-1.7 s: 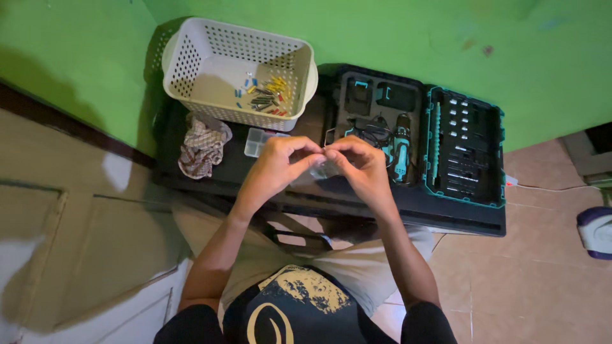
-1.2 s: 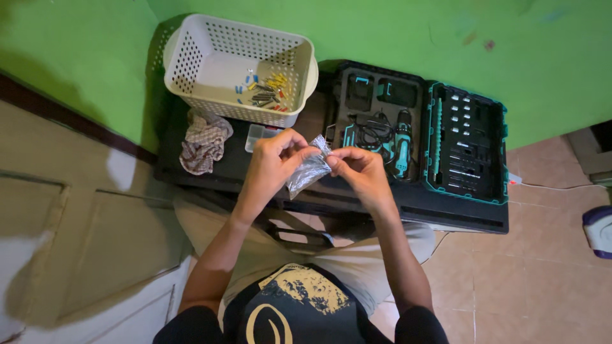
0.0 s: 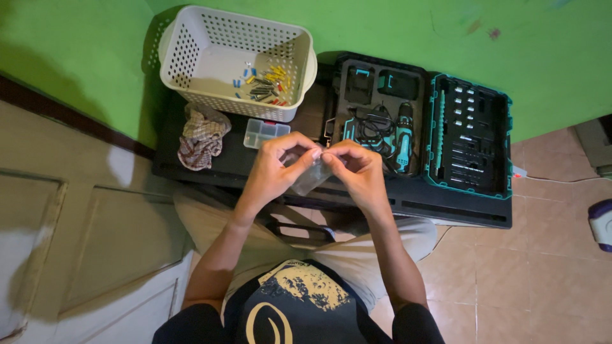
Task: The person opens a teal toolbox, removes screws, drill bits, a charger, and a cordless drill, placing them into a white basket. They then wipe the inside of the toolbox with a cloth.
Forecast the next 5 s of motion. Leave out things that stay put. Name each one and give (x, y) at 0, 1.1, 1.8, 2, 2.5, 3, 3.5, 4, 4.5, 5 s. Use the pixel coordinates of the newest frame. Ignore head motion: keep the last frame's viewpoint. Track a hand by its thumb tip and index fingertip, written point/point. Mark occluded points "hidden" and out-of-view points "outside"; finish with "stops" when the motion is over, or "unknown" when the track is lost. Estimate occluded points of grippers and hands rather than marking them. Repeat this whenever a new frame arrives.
small clear plastic bag: (311, 175) (314, 155) (298, 150) (310, 151) (297, 169) (281, 142) (284, 141) hidden hidden hidden
left hand: (317, 154)/(318, 151) (305, 163)/(309, 157) (295, 159)/(296, 153) (287, 156)/(277, 125) (262, 154)/(260, 129) (265, 156)/(268, 124) (264, 154)/(269, 124) (263, 158)/(274, 126) (339, 161)/(344, 141) (389, 152)/(390, 137)
right hand: (326, 159)/(324, 156) (338, 147)/(333, 140) (314, 159)/(310, 155) (321, 155)/(318, 157) (308, 170)/(309, 168) (290, 144)/(288, 138) (284, 167)/(286, 153) (297, 194)/(296, 183) (460, 143)/(456, 142) (492, 142)/(491, 143)

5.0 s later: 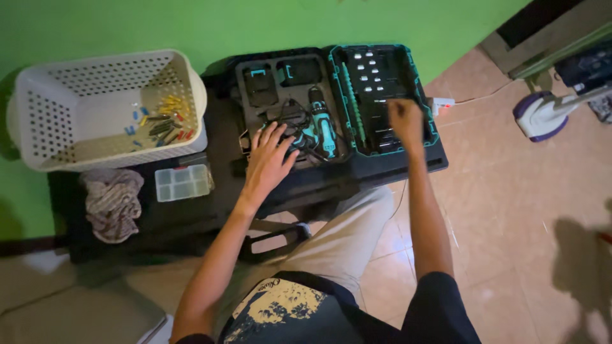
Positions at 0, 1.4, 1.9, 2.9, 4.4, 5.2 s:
long dark drill bit: hidden (398, 116) hidden hidden (165, 112) (187, 109)
left hand: (297, 152)/(292, 137) (296, 151)/(294, 139) (308, 153)/(302, 128) (154, 105)/(147, 106) (178, 108)/(176, 108) (294, 122)/(288, 116)
right hand: (391, 103)/(391, 104) (403, 110)/(405, 108) (381, 122)/(379, 124) (398, 117)/(397, 113) (387, 111)/(390, 103) (395, 123)/(393, 122)

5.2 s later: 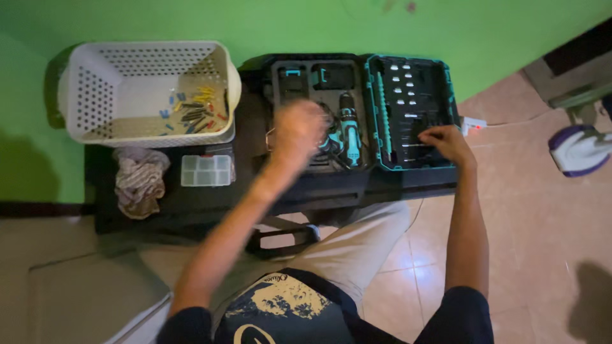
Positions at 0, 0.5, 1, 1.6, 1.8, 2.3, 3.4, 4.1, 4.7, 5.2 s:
metal drill bit: (417, 144) (420, 147) (313, 119) (211, 91) hidden hidden hidden hidden hidden hidden
thin metal drill bit: hidden (421, 161) (413, 152) (406, 145) (409, 144) (416, 143) (310, 122) hidden hidden hidden
small metal drill bit: hidden hidden hidden hidden hidden hidden hidden hidden (420, 136) (302, 101)
left hand: (324, 122)/(320, 116) (391, 162)/(394, 137) (331, 152)/(330, 145) (208, 80)/(206, 77) (213, 66)/(212, 73) (382, 184)/(395, 166) (307, 125)/(307, 126) (215, 60)/(210, 63) (369, 161)/(373, 138) (261, 101)/(260, 103)
right hand: (423, 137)/(421, 136) (439, 135)/(438, 132) (372, 146)/(371, 129) (418, 146)/(417, 140) (420, 146)/(419, 142) (427, 143)/(426, 141) (393, 140)/(395, 118) (414, 145)/(414, 143) (426, 137)/(429, 133) (397, 137)/(399, 125)

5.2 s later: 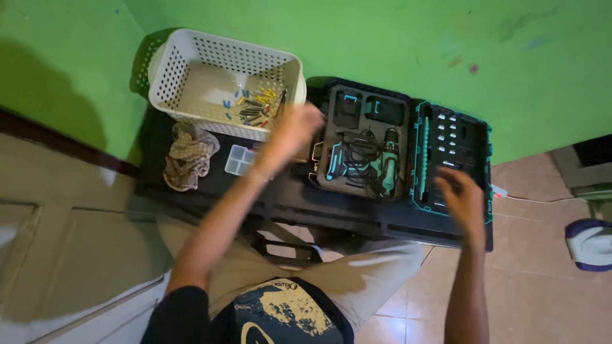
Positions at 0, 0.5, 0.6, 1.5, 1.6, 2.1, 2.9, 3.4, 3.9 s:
small metal drill bit: (352, 127) (270, 83) (271, 83) (281, 93) stops
short silver bit: hidden hidden hidden (460, 206) (478, 209) (421, 181) (257, 82) hidden hidden
left hand: (321, 118)/(318, 119) (263, 82)/(260, 82) (268, 75)/(264, 75) (420, 209)/(431, 203) (418, 208)/(429, 202) (421, 195)/(417, 174) (250, 83)/(245, 85) (306, 98)/(303, 95) (360, 163)/(357, 152)
right hand: (437, 181)/(441, 170) (449, 203)/(448, 202) (448, 203)/(448, 203) (472, 204)/(470, 203) (491, 206)/(490, 205) (438, 187)/(437, 184) (440, 184)/(442, 182) (452, 168)/(455, 168) (447, 159)/(449, 170)

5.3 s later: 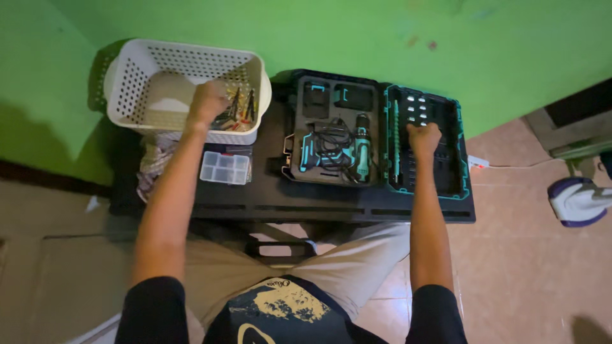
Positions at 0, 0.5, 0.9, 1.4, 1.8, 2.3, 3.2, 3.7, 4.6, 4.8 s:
silver socket: hidden hidden (412, 123) (349, 120) (308, 118) (235, 105) hidden hidden hidden hidden
silver socket: hidden hidden hidden hidden hidden (423, 126) (315, 126) (247, 97) hidden hidden
left hand: (225, 96)/(221, 91) (236, 99)/(235, 93) (236, 91)/(232, 92) (307, 124)/(308, 106) (301, 120)/(305, 111) (238, 110)/(235, 107) (316, 141)/(317, 125) (251, 101)/(254, 97) (235, 93)/(234, 94) (234, 90)/(232, 93)
right hand: (405, 122)/(416, 130) (402, 118)/(409, 123) (408, 118)/(415, 119) (354, 122)/(354, 118) (332, 125)/(325, 123) (416, 127)/(425, 138) (320, 127)/(321, 129) (388, 110)/(389, 110) (407, 113)/(415, 121) (408, 111)/(416, 117)

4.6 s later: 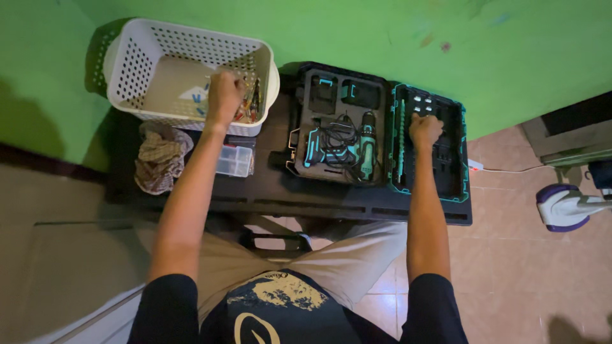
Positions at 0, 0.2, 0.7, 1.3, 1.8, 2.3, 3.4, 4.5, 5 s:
silver socket: (416, 115) (416, 115) (382, 95) (239, 91) (235, 95) hidden hidden hidden hidden
left hand: (242, 80)/(241, 82) (241, 77)/(239, 80) (286, 80)/(285, 70) (242, 97)/(240, 101) (243, 105)/(234, 104) (237, 78)/(234, 77) (232, 103)/(227, 101) (238, 79)/(236, 80) (303, 103)/(303, 78)
right hand: (412, 110)/(419, 119) (413, 108)/(421, 115) (380, 96)/(379, 100) (413, 103)/(411, 106) (409, 96)/(429, 103) (416, 100)/(423, 104) (420, 87)/(419, 95) (413, 84)/(421, 88) (313, 89)/(313, 88)

